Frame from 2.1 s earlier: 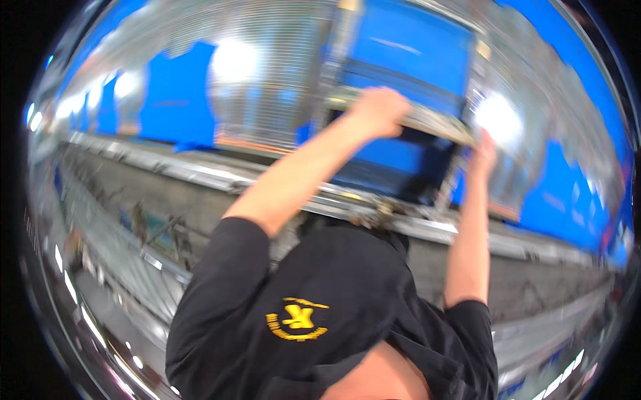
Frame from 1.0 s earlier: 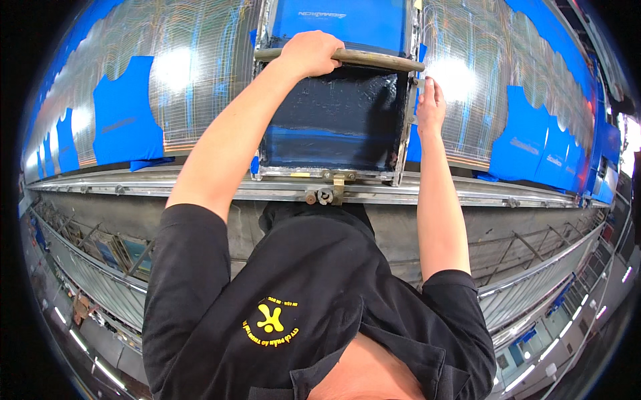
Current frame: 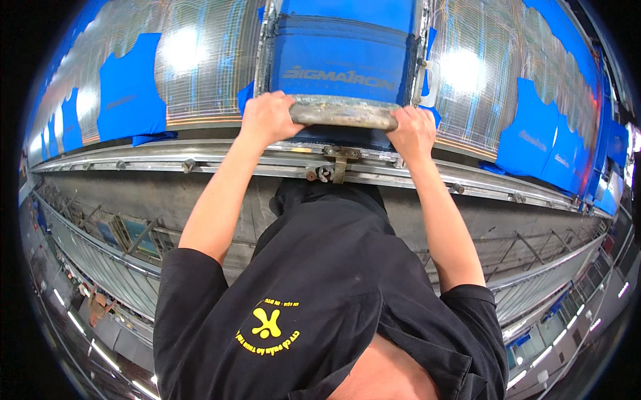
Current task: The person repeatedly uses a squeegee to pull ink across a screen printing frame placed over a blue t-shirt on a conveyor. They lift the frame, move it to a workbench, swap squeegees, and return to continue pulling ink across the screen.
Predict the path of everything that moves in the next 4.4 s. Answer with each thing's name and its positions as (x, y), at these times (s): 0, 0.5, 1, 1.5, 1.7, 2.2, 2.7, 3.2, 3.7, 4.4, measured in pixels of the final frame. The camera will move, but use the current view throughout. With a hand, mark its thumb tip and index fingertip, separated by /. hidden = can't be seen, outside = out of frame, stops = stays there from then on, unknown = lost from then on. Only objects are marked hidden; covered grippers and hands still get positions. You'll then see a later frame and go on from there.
metal screen printing frame: (344, 45) (344, 45) (344, 45) (344, 45) (344, 45) (344, 45) (344, 45) (344, 45) (324, 26) (130, 68)
wooden squeegee: (340, 113) (350, 39) (347, 57) (343, 122) (350, 59) (354, 29) (346, 96) (344, 129) (310, 127) (130, 133)
left hand: (298, 124)/(292, 103) (313, 47)/(285, 41) (314, 63)/(292, 52) (302, 129)/(281, 116) (310, 65)/(283, 58) (319, 32)/(296, 23) (305, 107)/(289, 94) (317, 134)/(317, 113) (300, 142)/(312, 123) (122, 141)/(125, 128)
right hand: (395, 124)/(396, 119) (398, 56)/(413, 54) (396, 69)/(405, 61) (393, 128)/(399, 123) (399, 75)/(413, 73) (395, 45)/(414, 42) (400, 107)/(402, 104) (433, 92)/(444, 87) (441, 41)/(440, 42) (150, 62)/(162, 55)

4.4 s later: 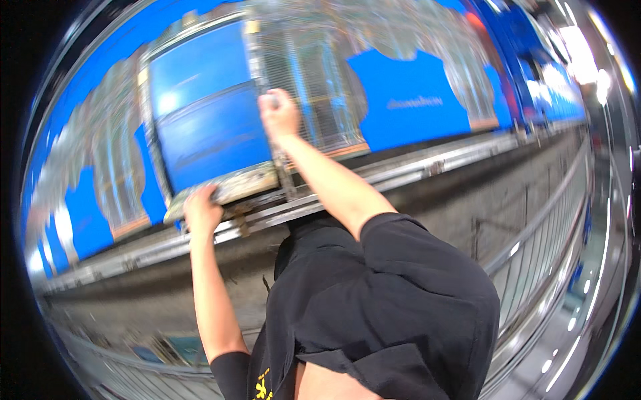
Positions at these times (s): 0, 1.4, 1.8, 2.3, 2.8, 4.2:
metal screen printing frame: (207, 115) (190, 128) stops
wooden squeegee: (222, 192) (186, 194) (192, 191) (190, 201) (187, 204) (197, 198)
left hand: (210, 204)/(213, 187) (217, 186)/(205, 183) (209, 191)/(201, 185) (187, 212)/(187, 194) (185, 217)/(189, 196) (182, 212)/(182, 198)
right hand: (263, 98)/(271, 94) (379, 197)/(375, 199) (423, 187)/(432, 188) (505, 159)/(506, 169) (439, 144)/(436, 152) (224, 200)/(216, 186)

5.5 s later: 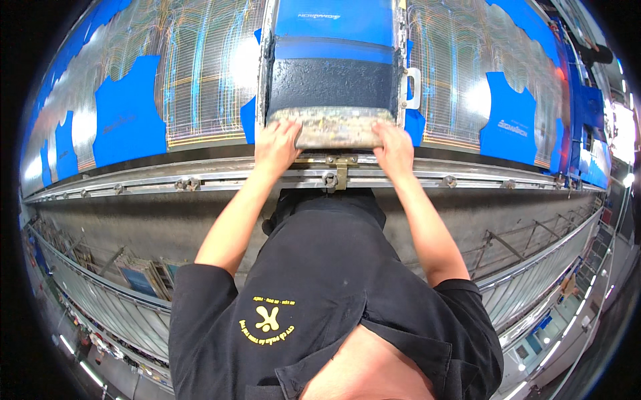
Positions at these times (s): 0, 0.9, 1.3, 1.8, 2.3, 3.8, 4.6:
wooden squeegee: (333, 129) (335, 130) (335, 123) (347, 68) (343, 54) (341, 67) (338, 133)
left hand: (297, 150)/(299, 125) (288, 141)/(303, 122) (284, 126)/(302, 110) (292, 69)/(310, 54) (309, 57)/(292, 47) (307, 74)/(284, 70) (306, 144)/(289, 132)
right hand: (378, 148)/(375, 127) (412, 71)/(406, 67) (417, 75)/(409, 73) (417, 76)/(411, 73) (428, 67)/(435, 67) (384, 75)/(395, 71) (382, 142)/(385, 135)

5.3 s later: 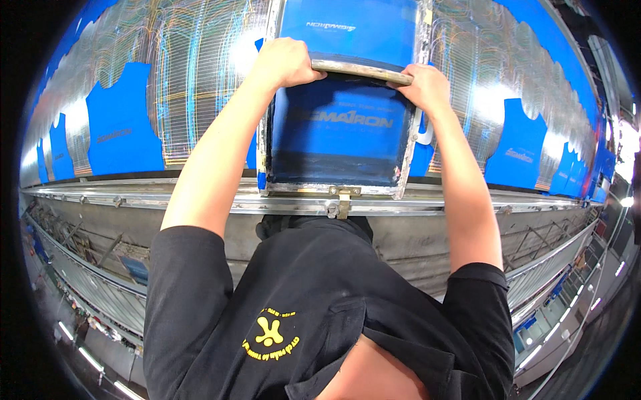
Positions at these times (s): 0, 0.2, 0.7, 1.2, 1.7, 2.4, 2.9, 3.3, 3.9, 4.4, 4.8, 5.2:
metal screen printing frame: (348, 85) (348, 85) (348, 85) (344, 80) (185, 81) (187, 96) (201, 94) (209, 88) (200, 90) (202, 93) (181, 104) (181, 104)
wooden squeegee: (353, 72) (349, 68) (343, 164) (340, 160) (208, 165) (191, 182) (178, 151) (190, 87) (193, 187) (191, 89) (190, 94) (196, 154)
left hand: (322, 76)/(297, 65) (321, 72)/(294, 64) (306, 174)/(291, 156) (325, 171)/(327, 164) (203, 178)/(205, 162) (179, 195)/(186, 173) (164, 154)/(176, 140) (178, 97)/(191, 82) (180, 194)/(188, 176) (182, 97)/(191, 79) (166, 109)/(159, 92) (169, 168)/(164, 148)
right hand: (391, 84)/(405, 77) (395, 86)/(407, 78) (371, 183)/(390, 160) (443, 75)/(441, 74) (302, 41)/(324, 32) (270, 79)/(291, 68) (281, 90)/(303, 78) (297, 85)/(312, 80) (293, 77)/(301, 73) (300, 84)/(305, 85) (233, 94)/(245, 79) (251, 162)/(244, 151)

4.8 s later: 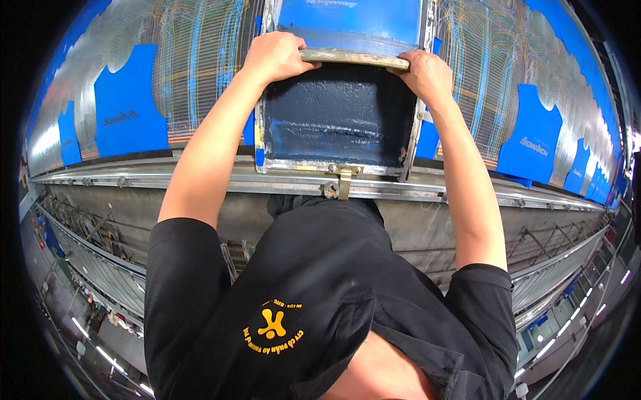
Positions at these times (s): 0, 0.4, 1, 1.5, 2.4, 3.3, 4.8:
metal screen printing frame: (345, 62) (345, 62) (345, 62) (345, 62) (345, 62) (345, 62) (144, 79)
wooden squeegee: (346, 58) (342, 115) (350, 76) (352, 51) (347, 110) (347, 99) (151, 153)
left hand: (314, 66)/(299, 49) (302, 126)/(294, 106) (310, 87)/(285, 77) (319, 59)/(294, 44) (310, 122)/(289, 108) (311, 110)/(293, 95) (143, 163)/(142, 149)
right hand: (394, 69)/(404, 61) (397, 129)/(394, 118) (400, 87)/(410, 79) (390, 62)/(406, 53) (386, 122)/(404, 113) (394, 113)/(403, 103) (175, 69)/(189, 62)

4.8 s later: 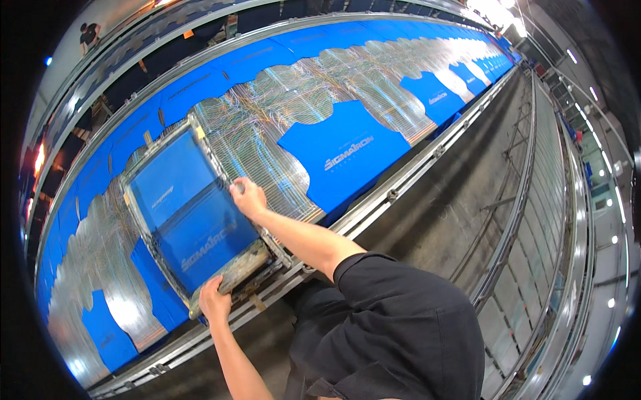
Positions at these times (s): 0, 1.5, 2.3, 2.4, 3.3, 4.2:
metal screen printing frame: (195, 215) (186, 243) stops
wooden squeegee: (230, 278) (201, 281) (177, 235) (177, 236) (207, 284) (179, 230)
left hand: (224, 292)/(219, 278) (201, 295)/(198, 276) (177, 241)/(176, 232) (175, 245)/(170, 239) (197, 306)/(185, 298) (167, 247)/(156, 245)
right hand: (231, 186)/(237, 182) (224, 206)/(229, 205) (225, 205)/(230, 208) (216, 203)/(227, 201) (237, 268)/(229, 263) (199, 218)/(204, 206)

